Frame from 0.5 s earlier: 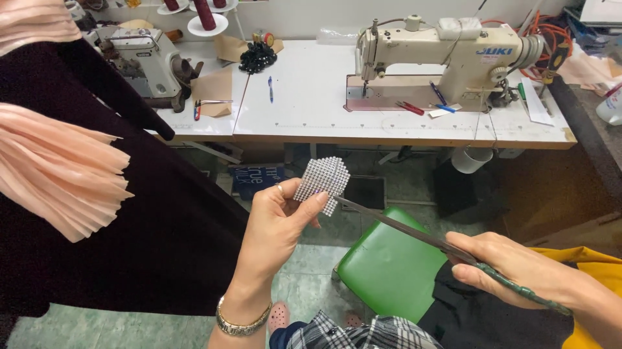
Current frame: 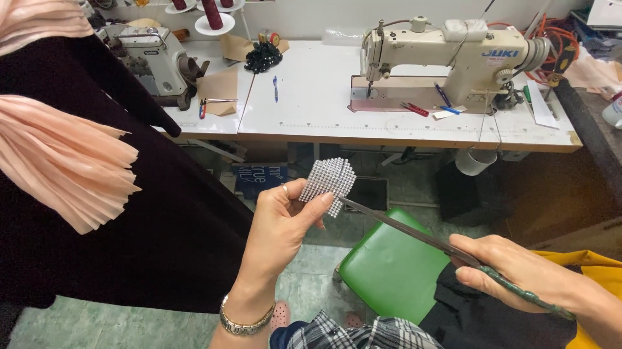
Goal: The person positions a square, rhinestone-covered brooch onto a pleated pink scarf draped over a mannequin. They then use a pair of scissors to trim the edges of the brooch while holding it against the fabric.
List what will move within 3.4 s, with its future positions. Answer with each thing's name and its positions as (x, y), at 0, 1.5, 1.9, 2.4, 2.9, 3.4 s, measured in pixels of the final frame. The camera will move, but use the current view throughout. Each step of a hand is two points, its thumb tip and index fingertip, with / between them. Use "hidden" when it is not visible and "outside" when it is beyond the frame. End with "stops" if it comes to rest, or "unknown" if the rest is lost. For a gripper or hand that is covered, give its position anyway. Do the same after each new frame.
left hand: (332, 196)/(324, 212) (334, 199)/(329, 215) (336, 199)/(328, 215) (336, 200)/(338, 206) (336, 199)/(333, 212) (334, 204)/(334, 213)
right hand: (454, 275)/(473, 276) (449, 268)/(477, 266) stops

